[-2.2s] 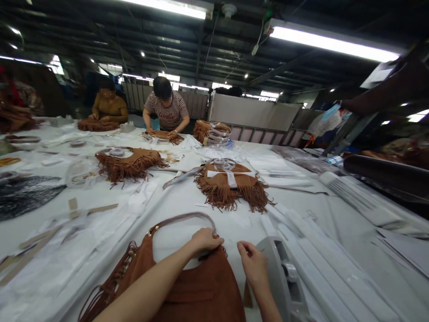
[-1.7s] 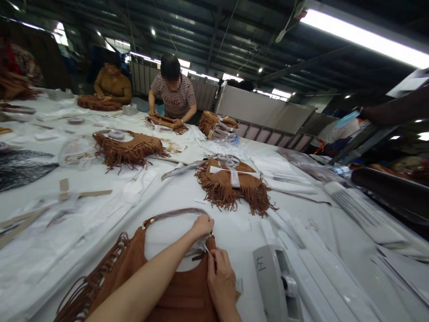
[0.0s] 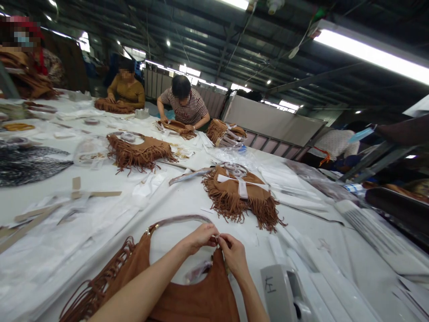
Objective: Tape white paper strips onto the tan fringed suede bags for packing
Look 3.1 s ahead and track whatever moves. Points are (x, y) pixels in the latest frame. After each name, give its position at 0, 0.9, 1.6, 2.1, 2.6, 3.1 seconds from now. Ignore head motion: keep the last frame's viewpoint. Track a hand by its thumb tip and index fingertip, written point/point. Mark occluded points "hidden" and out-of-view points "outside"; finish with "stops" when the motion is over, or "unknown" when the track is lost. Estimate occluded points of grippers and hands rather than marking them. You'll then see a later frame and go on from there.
brown cardboard hang tag: hidden hidden hidden (230, 250) (231, 238) (225, 231)
left hand: (218, 233)/(218, 235) (221, 236)/(216, 239) (209, 227)/(213, 230) (227, 249)/(227, 233) (221, 246)/(232, 228) (223, 234)/(225, 236)
right hand: (219, 237)/(216, 237) (221, 233)/(219, 239) (221, 248)/(221, 249) (231, 241)/(230, 241) (229, 242)/(233, 231) (234, 251)/(242, 239)

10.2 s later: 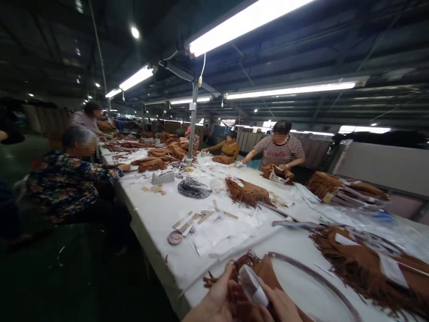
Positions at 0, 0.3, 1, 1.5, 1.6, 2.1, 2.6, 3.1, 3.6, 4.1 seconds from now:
tan fringed suede bag: (278, 295) (278, 295) (278, 295) outside outside outside outside outside outside outside
coiled plastic-wrapped strap: (252, 288) outside outside outside outside outside (307, 286) stops
left hand: (229, 261)/(242, 285) (235, 283)/outside outside outside outside (296, 282)/(295, 274) (288, 267)/(290, 271) (289, 265)/(285, 269) (287, 264)/(284, 266) (300, 273)/(306, 278)

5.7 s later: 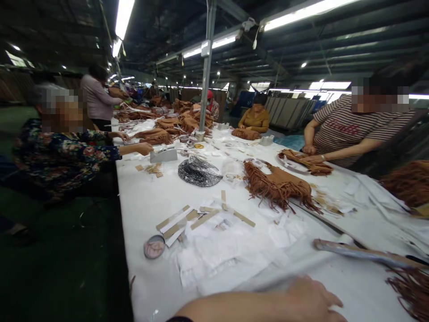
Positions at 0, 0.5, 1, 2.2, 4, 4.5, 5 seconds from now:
thin cardboard strip: (181, 224) (201, 218) (210, 204) hidden hidden hidden hidden
left hand: (345, 321)/(340, 305) (208, 221)/(205, 222) (214, 207)/(209, 212) outside unknown

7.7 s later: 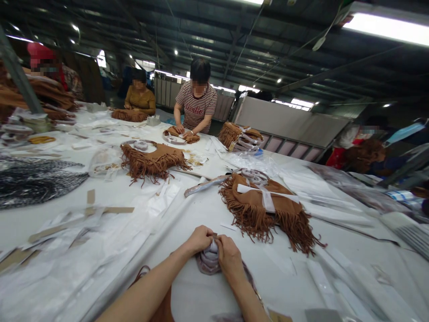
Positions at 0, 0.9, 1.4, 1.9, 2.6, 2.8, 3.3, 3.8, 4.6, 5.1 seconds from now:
tan fringed suede bag: (161, 310) (162, 303) (163, 313) outside outside outside outside outside outside outside
left hand: (210, 240)/(214, 244) (209, 245)/(212, 229) (207, 240)/(210, 228) (210, 234)/(212, 236) (209, 229)/(211, 233) (209, 229)/(211, 234) (208, 228)/(211, 232) (209, 229)/(211, 233) (206, 249)/(213, 230) (204, 248)/(210, 244)
right hand: (218, 239)/(216, 242) (215, 236)/(214, 242) (218, 248)/(207, 237) (214, 245)/(208, 237) (214, 247)/(206, 240) (213, 245)/(210, 237) (213, 247)/(207, 242) (212, 245)/(208, 242) (214, 246)/(213, 241) (213, 244)/(208, 245)

